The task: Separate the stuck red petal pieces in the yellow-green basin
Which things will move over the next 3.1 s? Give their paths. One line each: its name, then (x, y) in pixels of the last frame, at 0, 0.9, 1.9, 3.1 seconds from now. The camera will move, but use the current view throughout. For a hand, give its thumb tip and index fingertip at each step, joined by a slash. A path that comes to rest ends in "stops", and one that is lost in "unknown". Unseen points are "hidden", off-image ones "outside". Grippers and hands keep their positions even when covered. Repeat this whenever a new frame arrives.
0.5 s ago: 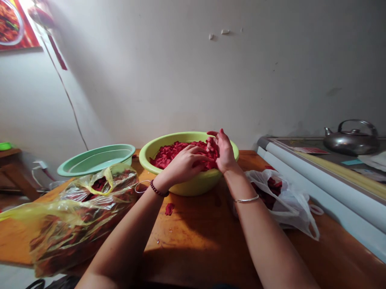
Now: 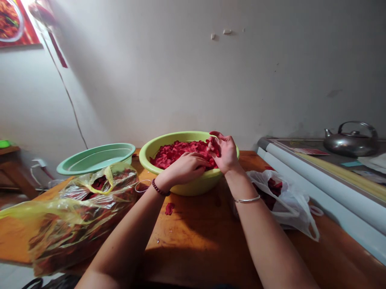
clump of red fabric petals: (212, 146) (200, 146) (197, 142) (195, 139)
left hand: (204, 166)/(212, 171) (195, 146)/(197, 147) (190, 139)/(188, 134) (190, 139)/(183, 136)
right hand: (218, 132)/(211, 134) (201, 141)/(199, 137) (202, 139)/(208, 138) (198, 142)/(201, 135)

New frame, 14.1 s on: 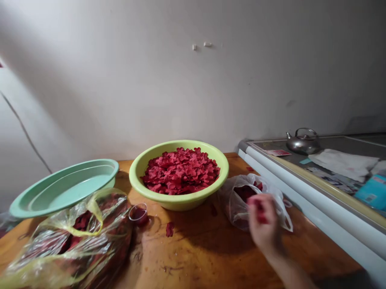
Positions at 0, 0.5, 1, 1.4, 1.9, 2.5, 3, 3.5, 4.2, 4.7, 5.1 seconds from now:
small stack of red fabric petals: (261, 211) (234, 195) (204, 178) (192, 172) (197, 170) (194, 164) (196, 167) (192, 162) (194, 165) (194, 163) hidden
right hand: (251, 204)/(249, 206) (196, 211)/(189, 214) (198, 170)/(200, 187) (192, 158)/(186, 166) (197, 160)/(192, 160) (194, 166)/(193, 159) (195, 168)/(207, 164) (197, 162)/(203, 160) (195, 166)/(200, 160) (198, 162)/(205, 160) (197, 158)/(202, 152)

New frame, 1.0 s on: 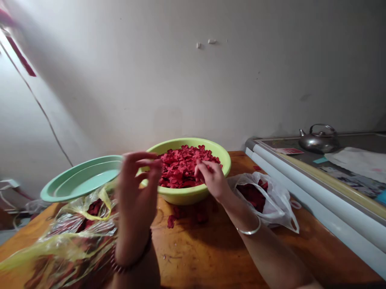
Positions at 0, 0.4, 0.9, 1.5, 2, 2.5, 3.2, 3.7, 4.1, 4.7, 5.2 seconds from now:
small stack of red fabric petals: (200, 172) (191, 167) (197, 165) (193, 159) (196, 162) (192, 157) (194, 160) (193, 159) hidden hidden hidden
left hand: (171, 164)/(167, 153) (181, 165)/(186, 163) (193, 167)/(200, 161) (193, 161)/(187, 153) (195, 163)/(194, 163) (186, 157)/(186, 158) (190, 159)/(190, 163) (188, 157)/(187, 160) (179, 154)/(172, 150) unknown
right hand: (194, 164)/(196, 180) (191, 153)/(185, 161) (198, 156)/(192, 155) (193, 162)/(193, 154) (193, 162)/(207, 160) (196, 157)/(203, 156) (194, 161)/(200, 156) (197, 157)/(206, 156) (197, 154)/(203, 148) (222, 145)/(222, 143) (227, 143)/(228, 142)

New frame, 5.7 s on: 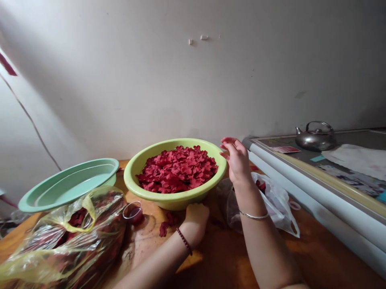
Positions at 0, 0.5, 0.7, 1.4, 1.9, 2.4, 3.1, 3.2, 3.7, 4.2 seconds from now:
stuck bunch of red fabric petals: hidden (204, 180) (192, 164) (184, 163) (194, 163) (190, 164) (184, 162) (184, 162) (187, 163) (183, 160)
left hand: (200, 212)/(202, 215) (206, 196)/(209, 200) (190, 167)/(191, 176) (181, 162)/(174, 171) (172, 159)/(170, 158) (174, 158)/(173, 160) (181, 159)/(181, 160) (186, 162)/(182, 163) (183, 157)/(181, 161) (187, 161)/(175, 169)
right hand: (223, 142)/(224, 141) (227, 140)/(224, 140) (199, 155)/(195, 157) (192, 157)/(193, 156) (195, 154)/(195, 155) (187, 159)/(191, 156) (178, 165)/(181, 161) (179, 164)/(182, 161) (188, 157)/(193, 156) (188, 158)/(190, 161)

